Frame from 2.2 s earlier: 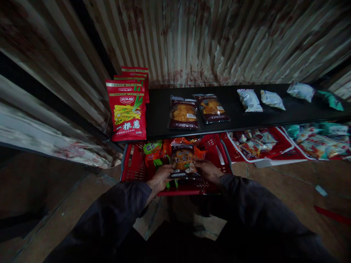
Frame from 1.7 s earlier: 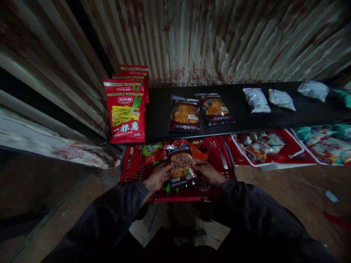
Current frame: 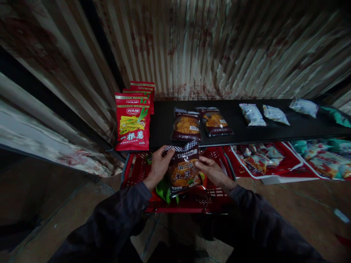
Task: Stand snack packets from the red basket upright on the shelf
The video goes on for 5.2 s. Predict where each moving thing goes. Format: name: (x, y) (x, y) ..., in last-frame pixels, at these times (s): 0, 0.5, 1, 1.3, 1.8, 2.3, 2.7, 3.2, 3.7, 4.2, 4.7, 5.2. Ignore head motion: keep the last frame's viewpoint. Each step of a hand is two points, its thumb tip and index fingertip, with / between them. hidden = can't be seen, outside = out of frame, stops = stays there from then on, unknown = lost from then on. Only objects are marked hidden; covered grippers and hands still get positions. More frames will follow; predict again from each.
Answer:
brown potato slice packet: (184, 169) (182, 163) (183, 162) (185, 154) (187, 147) (188, 143) (188, 141) (178, 141) (175, 146) (175, 143) (182, 148) (188, 156)
left hand: (175, 149)/(174, 151) (171, 140)/(171, 143) (168, 136)/(166, 139) (167, 139)/(164, 137) (172, 144)/(173, 137) (171, 148)/(174, 133) (172, 148)/(177, 139) unknown
right hand: (194, 163)/(191, 161) (193, 158)/(190, 157) (194, 151)/(193, 153) (197, 144)/(196, 145) (200, 138)/(200, 142) (202, 135)/(196, 136) (203, 134)/(192, 135) (200, 144)/(190, 137) (196, 150)/(186, 141) (194, 152)/(184, 144) (205, 133)/(204, 133) (205, 135)/(206, 136)

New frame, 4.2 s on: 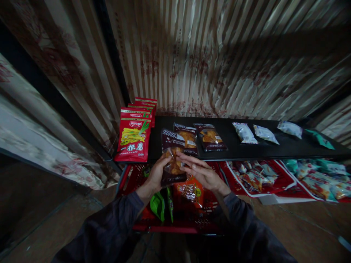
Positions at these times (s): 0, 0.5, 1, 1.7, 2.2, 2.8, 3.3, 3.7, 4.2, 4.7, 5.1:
brown potato slice packet: (174, 156) (180, 162) (186, 169) (181, 173) (171, 159) (172, 155) (175, 153) (177, 152) (179, 152) (182, 149) (188, 149)
left hand: (173, 157)/(174, 153) (174, 162)/(180, 160) (179, 165)/(180, 165) (166, 149)/(168, 153) (150, 142)/(154, 144) (156, 143)/(158, 145) (165, 149)/(164, 151) (166, 148)/(167, 149) (169, 150)/(171, 149) (174, 155)/(176, 145) (182, 164)/(185, 153)
right hand: (191, 166)/(182, 158) (202, 148)/(201, 148) (202, 150)/(203, 151) (199, 152)/(197, 154) (191, 168)/(188, 165) (192, 165)/(193, 162) (194, 162)/(195, 160) (195, 161)/(193, 153) (194, 165)/(187, 155) (195, 171)/(192, 151) (191, 174)/(194, 146)

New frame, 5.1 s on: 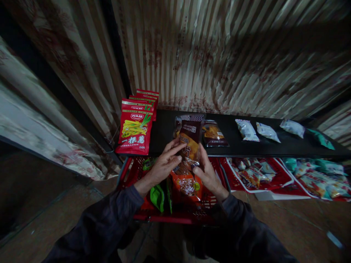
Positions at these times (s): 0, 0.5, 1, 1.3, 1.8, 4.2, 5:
brown potato slice packet: (190, 143) (192, 144) (189, 145) (185, 141) (179, 135) (167, 109) (166, 106)
left hand: (184, 158)/(187, 147) (179, 157)/(184, 148) (179, 156)/(178, 153) (175, 152)/(173, 150) (170, 149)/(170, 146) (163, 119)/(160, 114) (165, 119)/(164, 115)
right hand: (193, 168)/(196, 140) (197, 154)/(197, 141) (199, 150)/(196, 148) (193, 156)/(194, 142) (190, 148)/(191, 141) (174, 117)/(176, 116) (173, 115)/(176, 112)

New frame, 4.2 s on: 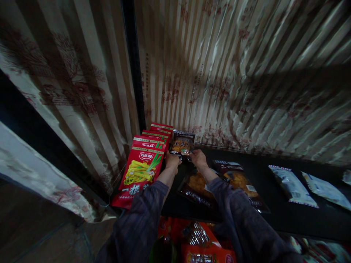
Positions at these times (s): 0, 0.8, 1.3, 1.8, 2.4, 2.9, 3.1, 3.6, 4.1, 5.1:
brown potato slice packet: (197, 187) (197, 187) (197, 187) (197, 187) (200, 184) (203, 197) (202, 203) (197, 219) (196, 225) (192, 224)
right hand: (190, 153)/(191, 152) (189, 152)/(192, 148) (188, 153)/(188, 148) (193, 153)/(191, 149) (213, 193)/(210, 184) (216, 210)/(213, 197) (217, 217)/(214, 205) (215, 225)/(211, 220) (217, 231)/(216, 225) (215, 235)/(218, 220)

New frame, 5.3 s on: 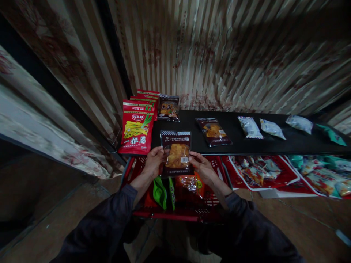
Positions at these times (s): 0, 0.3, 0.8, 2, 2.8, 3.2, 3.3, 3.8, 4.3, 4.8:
brown potato slice packet: (177, 153) (178, 152) (181, 151) (181, 149) (183, 147) (187, 149) (187, 149) (190, 153) (187, 158) (183, 162)
left hand: (167, 149)/(164, 148) (168, 149)/(165, 148) (175, 152)/(173, 150) (171, 151)/(163, 143) (176, 151)/(178, 146) (181, 158)/(184, 150) (182, 160)/(185, 151) (180, 163)/(186, 158) (172, 149)/(171, 148) (170, 150)/(169, 151)
right hand: (189, 159)/(190, 154) (189, 161)/(188, 155) (194, 155)/(194, 152) (194, 154)/(194, 149) (192, 155)/(190, 147) (197, 152)/(186, 147) (198, 152)/(186, 147) (200, 149)/(192, 147) (199, 150)/(188, 153) (196, 150)/(195, 152)

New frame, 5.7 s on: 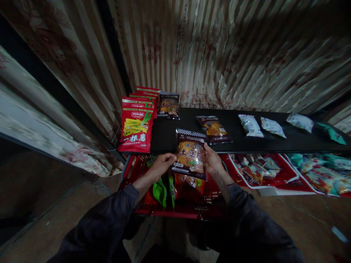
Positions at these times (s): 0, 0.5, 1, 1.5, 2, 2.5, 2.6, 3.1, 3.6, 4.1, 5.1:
brown potato slice packet: (190, 153) (186, 150) (178, 144) (180, 143) (179, 138) (176, 131) (176, 130) (172, 122) (171, 118) (169, 114) (167, 109)
left hand: (179, 157)/(177, 161) (171, 153)/(172, 158) (164, 149)/(166, 154) (170, 153)/(169, 152) (166, 150)/(166, 147) (164, 143)/(165, 134) (163, 142)/(164, 133) (163, 135)/(161, 126) (162, 128)/(160, 120) (162, 121)/(159, 115) (166, 126)/(164, 115)
right hand: (203, 142)/(204, 148) (200, 141)/(201, 146) (191, 158)/(190, 150) (192, 159)/(191, 148) (191, 153)/(191, 144) (185, 144)/(186, 136) (184, 142)/(185, 135) (181, 135)/(182, 128) (177, 129)/(180, 124) (175, 124)/(177, 119) (174, 120)/(177, 113)

